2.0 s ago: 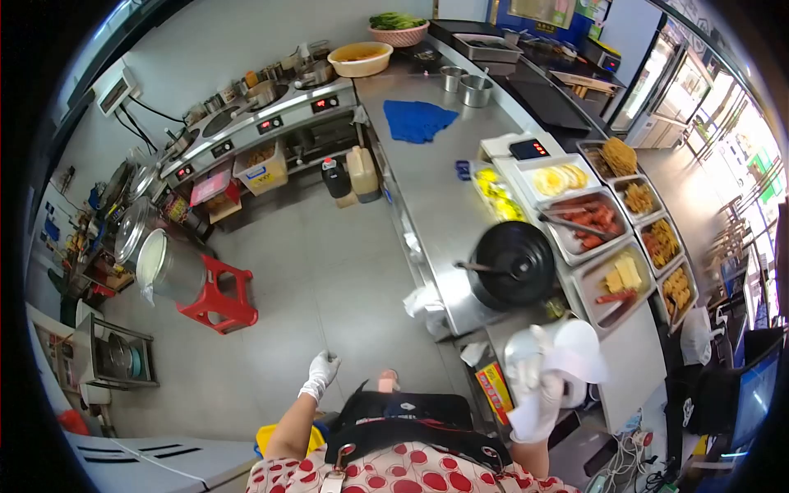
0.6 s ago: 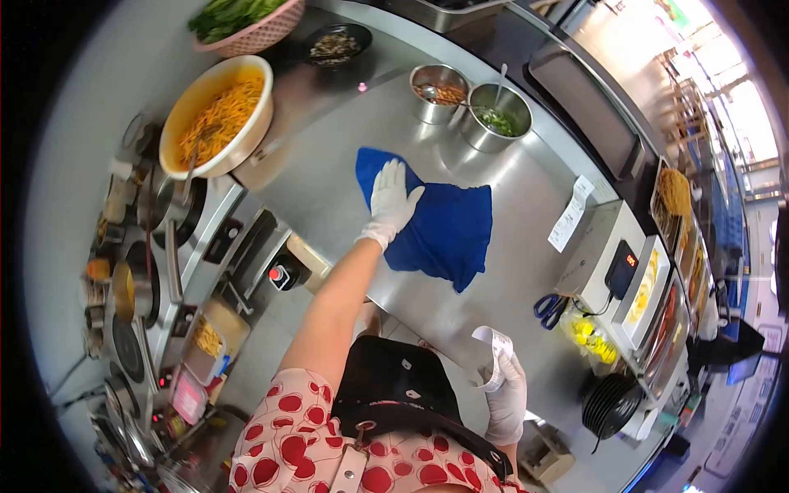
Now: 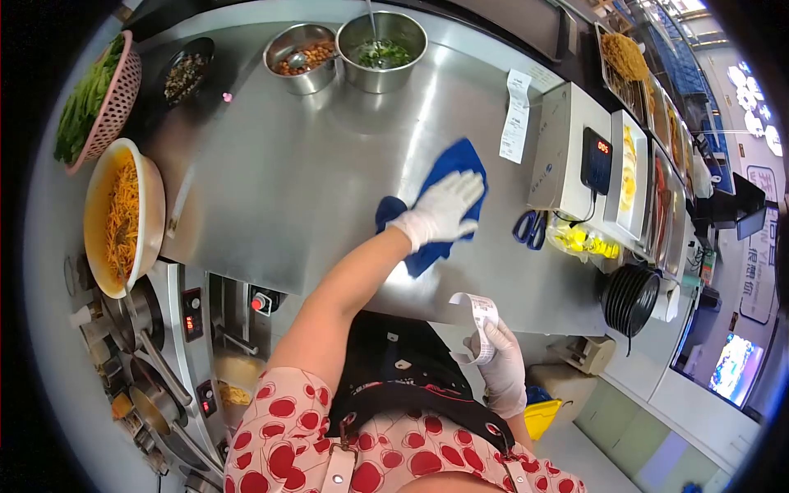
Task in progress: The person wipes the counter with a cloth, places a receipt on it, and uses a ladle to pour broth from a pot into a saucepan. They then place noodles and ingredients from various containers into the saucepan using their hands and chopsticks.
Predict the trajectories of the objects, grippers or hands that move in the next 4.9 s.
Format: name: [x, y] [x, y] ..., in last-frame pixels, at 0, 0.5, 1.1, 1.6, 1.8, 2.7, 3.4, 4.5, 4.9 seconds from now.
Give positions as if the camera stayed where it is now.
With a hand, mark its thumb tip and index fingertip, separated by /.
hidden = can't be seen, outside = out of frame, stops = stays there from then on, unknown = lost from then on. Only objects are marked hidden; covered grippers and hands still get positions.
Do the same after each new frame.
blue cloth: [438, 210] [400, 244] [306, 235] [306, 235] [306, 235] [306, 235] [306, 235] [258, 269] [244, 270]
white paper receipt: [481, 320] [476, 269] [311, 246] [224, 229] [229, 230] [218, 231] stops
steel ruler: [197, 166] [197, 166] [197, 166] [197, 166] [197, 166] [211, 155] [211, 163] [196, 171] [196, 171]
left hand: [473, 226]/[479, 186] [418, 225]/[409, 183] [288, 225]/[267, 198] [189, 281]/[180, 272] [187, 265]/[180, 251] [194, 252]/[188, 233] [191, 254]/[183, 231] [230, 272]/[228, 261] [232, 277]/[227, 263]
right hand: [490, 321]/[476, 311] [486, 269]/[472, 257] [293, 260]/[285, 234] [209, 236]/[213, 207] [215, 238]/[221, 203] [221, 93]/[228, 88] [226, 103]/[233, 94] [248, 246]/[243, 242] [250, 254]/[243, 244]

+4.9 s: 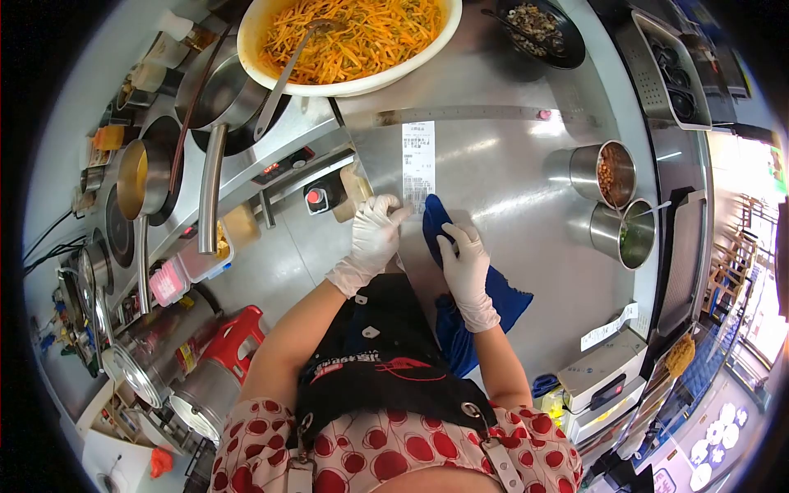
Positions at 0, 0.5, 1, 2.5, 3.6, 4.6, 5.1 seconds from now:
blue cloth: [475, 296] [470, 304] [474, 308] [181, 418] hidden hidden hidden
steel stockpot lid: hidden hidden hidden [70, 361] [80, 322] [85, 309] [87, 307]
long-handled steel ladle: hidden hidden hidden [75, 346] [72, 326] [81, 297] [75, 299]
left hand: [395, 223]/[407, 213] [454, 277]/[463, 262] [467, 274]/[466, 268] [210, 353]/[211, 349] [87, 301]/[88, 299] [87, 301]/[86, 300] [102, 315]/[107, 312]
right hand: [441, 241]/[447, 229] [479, 265]/[483, 255] [483, 273]/[485, 265] [153, 333]/[145, 328] [84, 332]/[89, 326] [85, 335]/[88, 326] [79, 338]/[86, 326]

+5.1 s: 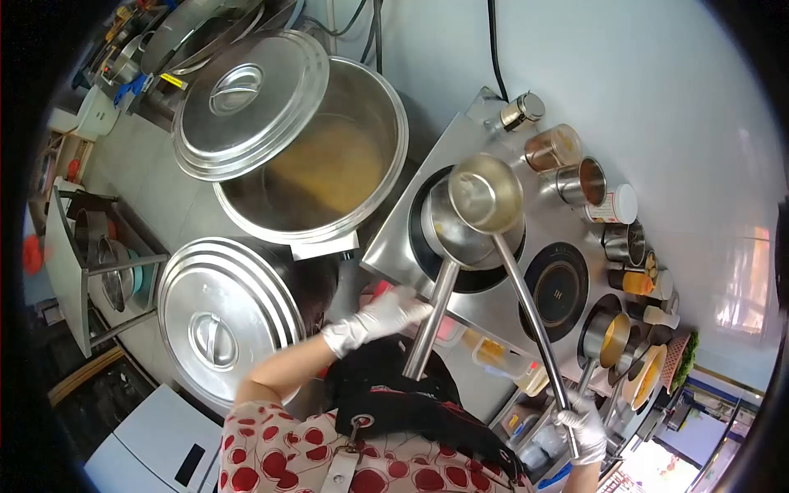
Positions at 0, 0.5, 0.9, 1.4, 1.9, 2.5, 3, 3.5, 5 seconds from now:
long-handled steel ladle: [510, 265] [461, 248] [352, 209] [342, 202] [335, 197] [317, 196] [382, 280] [425, 304] [631, 459]
steel saucepan with spout: [466, 224] [423, 239] [243, 299] [149, 281] [164, 263] [168, 263] [212, 264] [224, 279] [580, 318]
left hand: [425, 304]/[419, 299] [389, 381]/[389, 370] [297, 454]/[295, 435] [238, 420]/[237, 398] [241, 407]/[244, 388] [247, 406]/[249, 387] [274, 405]/[276, 389] [284, 407]/[285, 395] [533, 400]/[531, 393]
right hand: [558, 414]/[553, 395] [586, 388]/[578, 339] [418, 222]/[411, 210] [352, 178]/[352, 176] [348, 186]/[351, 190] [355, 199]/[359, 202] [459, 301]/[442, 282] [475, 330]/[467, 293] [593, 479]/[595, 461]

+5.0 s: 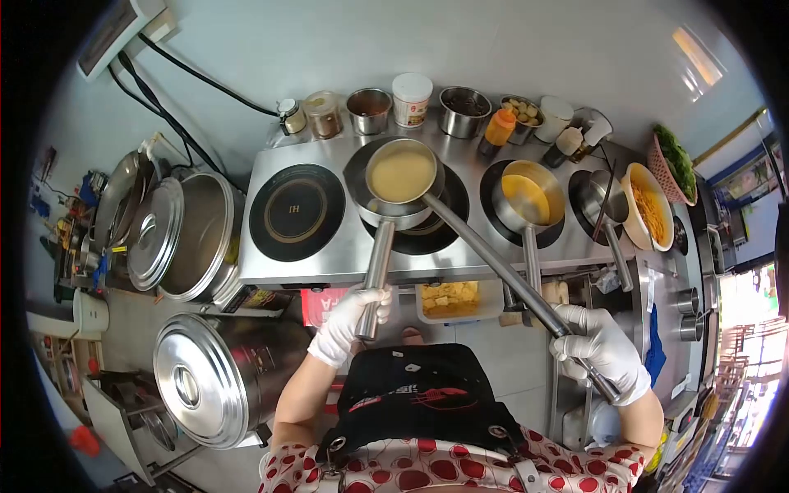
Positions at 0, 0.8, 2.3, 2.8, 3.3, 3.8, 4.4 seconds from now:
steel stockpot lid: [155, 233] [155, 233] [155, 233] [155, 233] [155, 233] [160, 235] [193, 234]
long-handled steel ladle: [469, 234] [478, 233] [200, 239] [202, 240] [191, 222] [219, 228] [375, 186]
steel saucepan with spout: [392, 191] [415, 195] stops
left hand: [384, 293]/[389, 291] [414, 280]/[418, 286] [231, 327]/[239, 322] [153, 293]/[157, 289] [150, 235]/[145, 229] [154, 223]/[156, 221] [187, 224]/[189, 221]
right hand: [558, 348]/[543, 318] [534, 338]/[532, 304] [210, 246]/[213, 248] [209, 244]/[213, 245] [198, 223]/[202, 227] [235, 235]/[252, 229] [385, 359]/[427, 321]

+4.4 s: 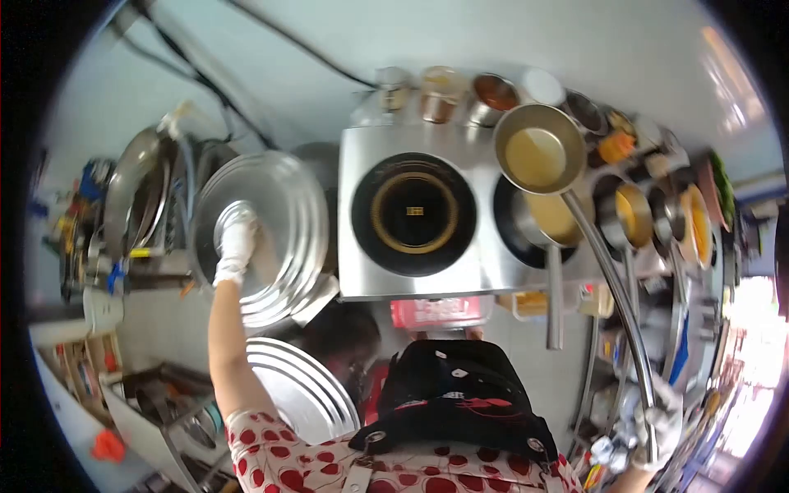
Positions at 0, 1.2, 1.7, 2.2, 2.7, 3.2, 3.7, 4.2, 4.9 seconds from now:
long-handled steel ladle: [594, 240] [682, 280] [692, 283] [593, 287] [444, 288] [425, 281] stops
steel saucepan with orange-yellow soup: [627, 217] [628, 221] [634, 211] [565, 161] [431, 202] [415, 202] stops
left hand: [252, 226]/[253, 221] [644, 295]/[635, 300] [646, 301]/[640, 298] [600, 324]/[590, 319] [443, 337]/[444, 327] [423, 323]/[419, 314] [410, 320]/[411, 317] [414, 326]/[410, 318] [588, 355]/[581, 342]
right hand: [650, 410]/[647, 373] [681, 357]/[678, 338] [701, 348]/[685, 331] [601, 317]/[593, 317] [522, 285]/[511, 287] [515, 285]/[510, 282] [531, 320]/[522, 321] [544, 329]/[542, 331] [547, 325]/[540, 329]

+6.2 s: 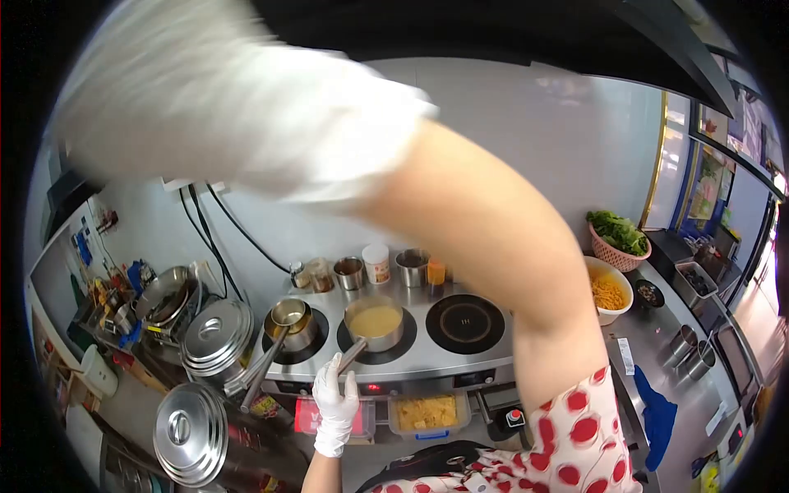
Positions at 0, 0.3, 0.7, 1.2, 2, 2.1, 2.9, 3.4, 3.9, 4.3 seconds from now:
left hand: [349, 376]/[337, 356] [336, 390]/[326, 373] [309, 436]/[303, 425] [309, 451]/[303, 442] [267, 451]/[266, 443] [262, 451]/[260, 444] outside outside outside outside
right hand: [267, 110]/[229, 68] [391, 15]/outside [720, 313]/[713, 311] [515, 116]/[503, 92] [701, 372]/[696, 371] [640, 379]/[638, 378] [391, 460]/[396, 459] [425, 480]/[430, 478] [395, 483]/[398, 484] [417, 479]/[422, 478]

